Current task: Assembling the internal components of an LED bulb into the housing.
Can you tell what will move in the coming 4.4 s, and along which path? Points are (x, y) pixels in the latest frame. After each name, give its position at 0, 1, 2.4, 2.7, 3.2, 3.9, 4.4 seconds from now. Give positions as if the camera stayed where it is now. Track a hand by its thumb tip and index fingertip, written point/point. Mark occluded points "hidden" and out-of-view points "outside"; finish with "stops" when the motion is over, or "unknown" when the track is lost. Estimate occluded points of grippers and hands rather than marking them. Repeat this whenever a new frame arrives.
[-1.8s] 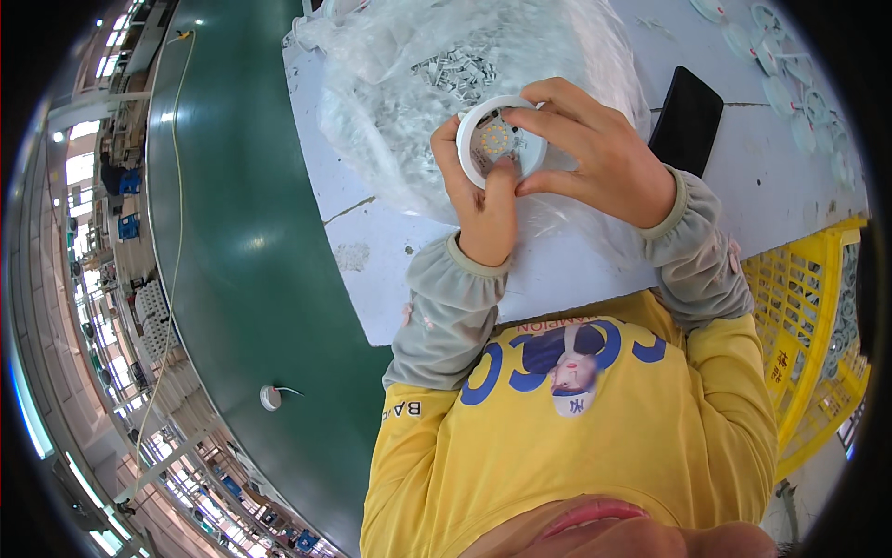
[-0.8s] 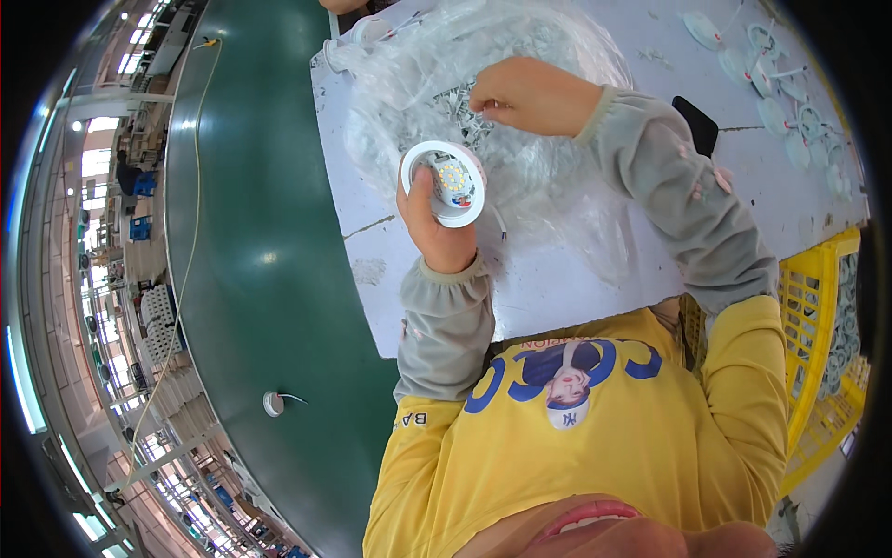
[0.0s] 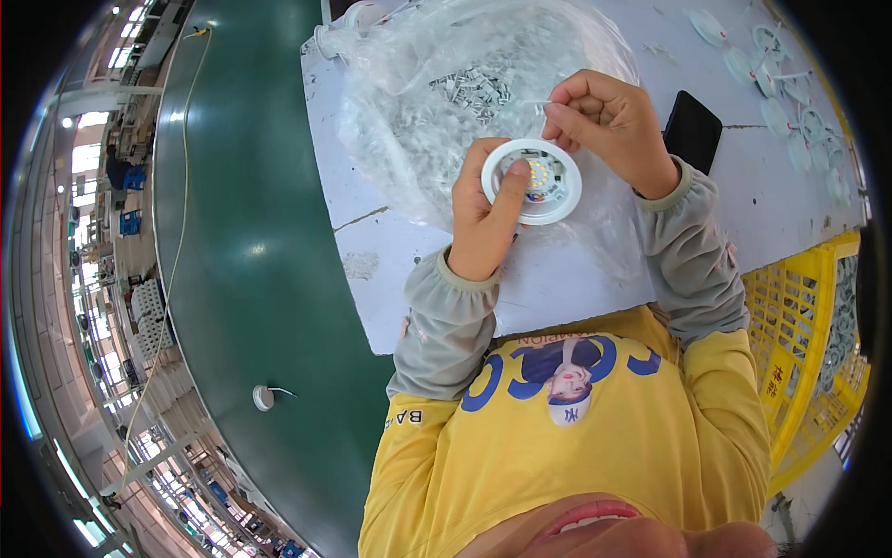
small white plastic clip: (542, 109) (541, 138) hidden hidden hidden hidden hidden
left hand: (523, 163)/(520, 153) (539, 169)/(526, 147) (541, 175)/(532, 159) (541, 177)/(534, 159) (526, 167)/(530, 157) (496, 165)/(526, 156) (494, 164)/(520, 161)
right hand: (554, 111)/(551, 111) (558, 143)/(549, 141) (553, 176)/(558, 157) (550, 174)/(559, 157) (558, 172)/(550, 165) (547, 173)/(542, 168) (541, 174)/(536, 169)

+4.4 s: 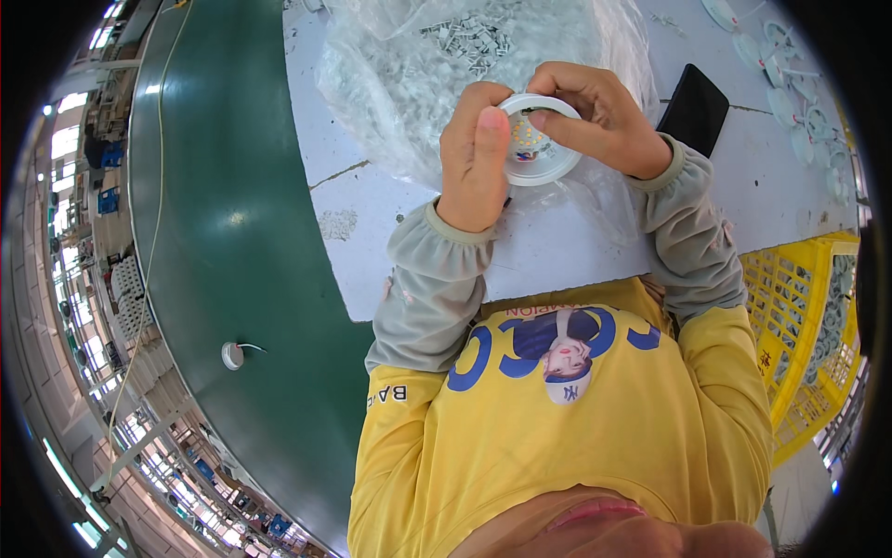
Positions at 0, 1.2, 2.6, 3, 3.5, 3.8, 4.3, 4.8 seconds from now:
white round LED lamp housing: (535, 138) (537, 145) (545, 146) (542, 147) (541, 151) (541, 151) (518, 125) (493, 163)
left hand: (491, 107)/(518, 109) (495, 115)/(523, 115) (501, 115)/(527, 112) (491, 111)/(525, 112) (500, 115)/(527, 120) (499, 113)/(528, 123) (466, 100)/(518, 91) (430, 101)/(507, 148)
right hand: (541, 126)/(534, 120) (544, 133)/(543, 129) (547, 126)/(553, 117) (550, 126)/(546, 121) (557, 139)/(560, 133) (550, 136)/(554, 130) (569, 102)/(551, 106) (545, 145)/(513, 121)

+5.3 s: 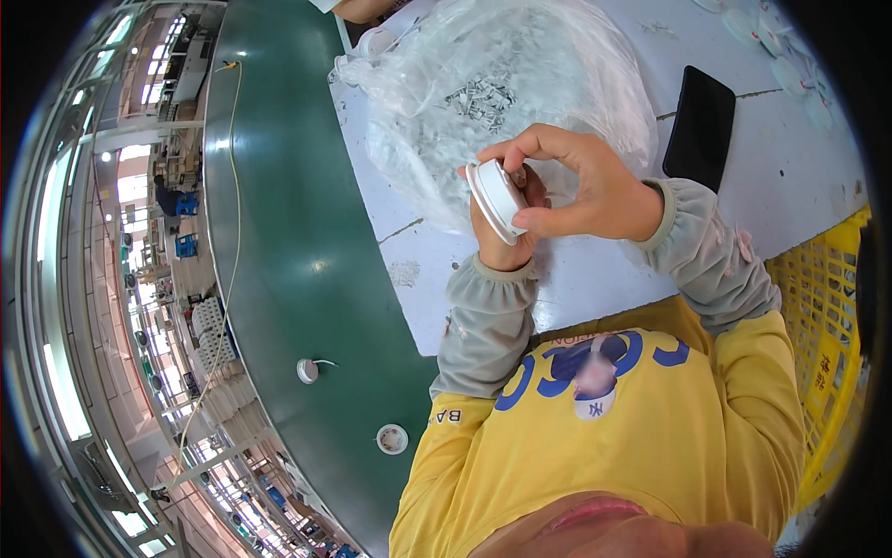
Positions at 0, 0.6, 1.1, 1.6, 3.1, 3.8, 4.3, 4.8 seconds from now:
white round LED lamp housing: (307, 371) (307, 371) (307, 371) (307, 371) (307, 371) (307, 371) (307, 371) (315, 339)
left hand: (454, 172)/(504, 161) (446, 172)/(507, 162) (476, 173)/(519, 172) (469, 173)/(482, 157) (473, 157)/(489, 146) (333, 331)/(328, 329) (294, 367)/(283, 373) (307, 332)/(315, 333)
right hand: (526, 216)/(522, 174) (532, 205)/(526, 177) (538, 195)/(532, 177) (517, 215)/(515, 174) unknown

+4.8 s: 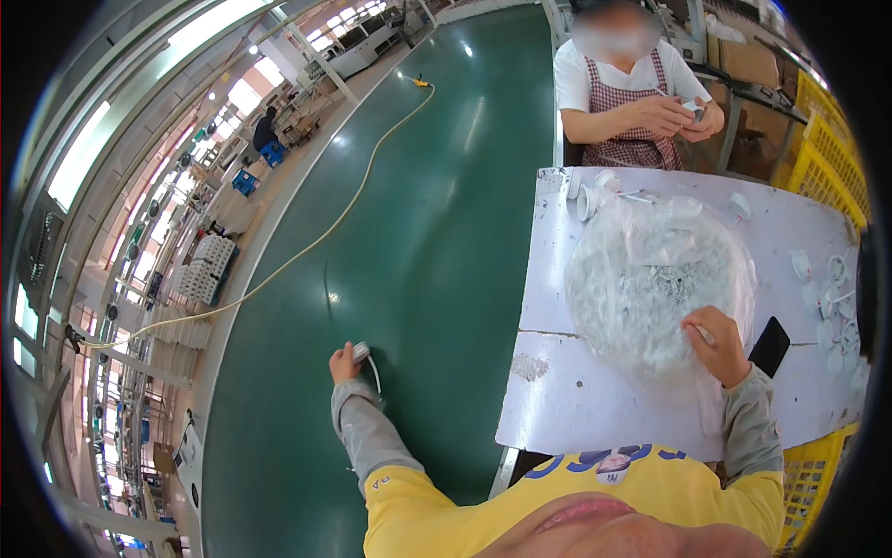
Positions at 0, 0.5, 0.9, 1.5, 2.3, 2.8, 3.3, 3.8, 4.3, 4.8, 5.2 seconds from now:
white round LED lamp housing: (358, 354) (403, 349) (482, 300) (664, 315) (662, 320) (658, 321) (660, 327) (668, 334) stops
small white plastic clip: hidden hidden (652, 284) (699, 299) (695, 303) (694, 302) (688, 300) (678, 305) (679, 306) (681, 308) hidden
left hand: (348, 343)/(353, 350) (407, 358)/(394, 352) (475, 299)/(476, 297) (668, 309)/(669, 303) (670, 315)/(662, 307) (667, 317)/(664, 308) (668, 316)/(666, 311) (678, 324)/(673, 298) (681, 328)/(673, 308) stops
right hand: (693, 330)/(690, 324) (658, 297)/(656, 289) (655, 295)/(657, 287) (709, 296)/(698, 297) (697, 307)/(698, 304) (693, 311)/(695, 299) (694, 310)/(695, 299) (688, 316)/(686, 306) stops

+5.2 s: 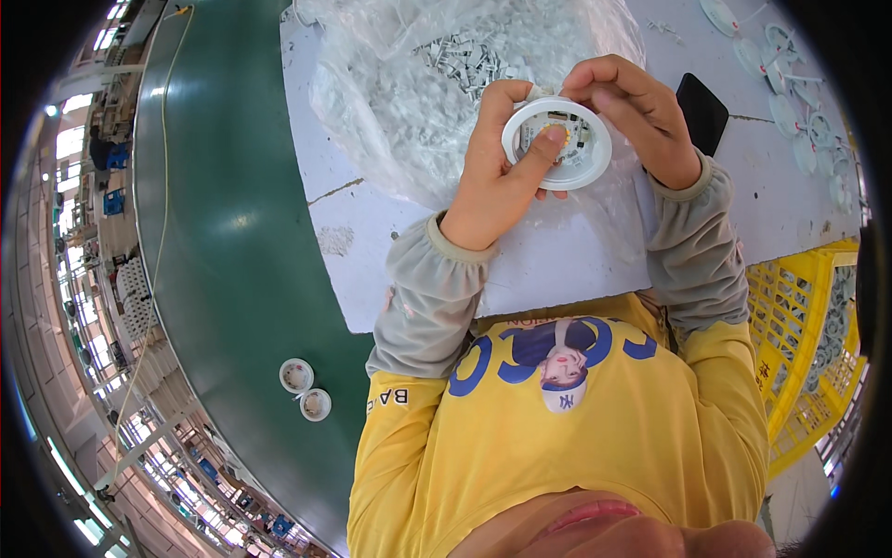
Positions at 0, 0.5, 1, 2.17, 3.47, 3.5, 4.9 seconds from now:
white round LED lamp housing: (556, 144) (566, 151) (561, 147) (562, 163) (514, 196) stops
left hand: (560, 133)/(540, 101) (559, 134)/(551, 110) (536, 117)/(543, 115) (533, 117)/(546, 126) (522, 143)/(532, 140) (525, 147)/(533, 143) (513, 134)/(526, 131)
right hand: (589, 114)/(572, 88) (575, 133)/(566, 94) (570, 132)/(565, 99) (568, 146)/(568, 114) (565, 187)/(534, 146) (564, 188)/(534, 148) (554, 181)/(553, 166)

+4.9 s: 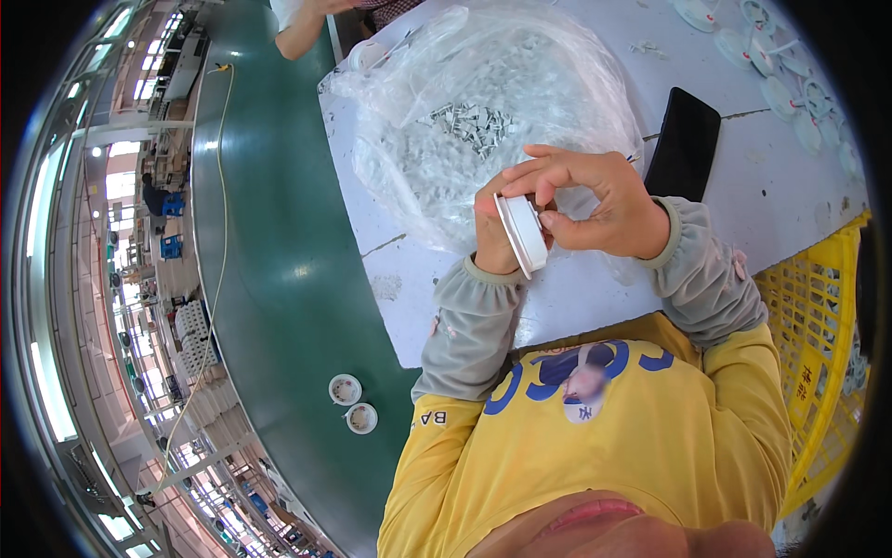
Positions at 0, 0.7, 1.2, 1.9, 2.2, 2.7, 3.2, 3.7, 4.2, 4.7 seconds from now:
white round LED lamp housing: (523, 233) (738, 90) hidden hidden hidden hidden hidden hidden hidden hidden
white round LED lamp housing: (344, 389) (344, 389) (344, 389) (344, 389) (334, 371) (321, 326) (412, 183) (499, 179) (478, 194) (460, 206)
small white plastic clip: hidden hidden hidden hidden hidden hidden (553, 105) (546, 130) (548, 135) (532, 141)
left hand: (518, 184)/(531, 178) (476, 166)/(494, 166) (450, 167)/(460, 174) (327, 390)/(323, 392) (338, 361)/(337, 355) (331, 310)/(329, 307) (421, 168)/(402, 149) (517, 181)/(493, 147) (503, 184)/(480, 163) (467, 185)/(465, 173)
right hand: (555, 219)/(550, 207) (802, 121)/(796, 107) (789, 76)/(778, 58) (524, 142)/(511, 135) (503, 149)/(503, 138) (492, 138)/(493, 130) (539, 120)/(539, 117) (556, 130)/(556, 126) (556, 146)/(552, 123) (550, 151)/(544, 133)

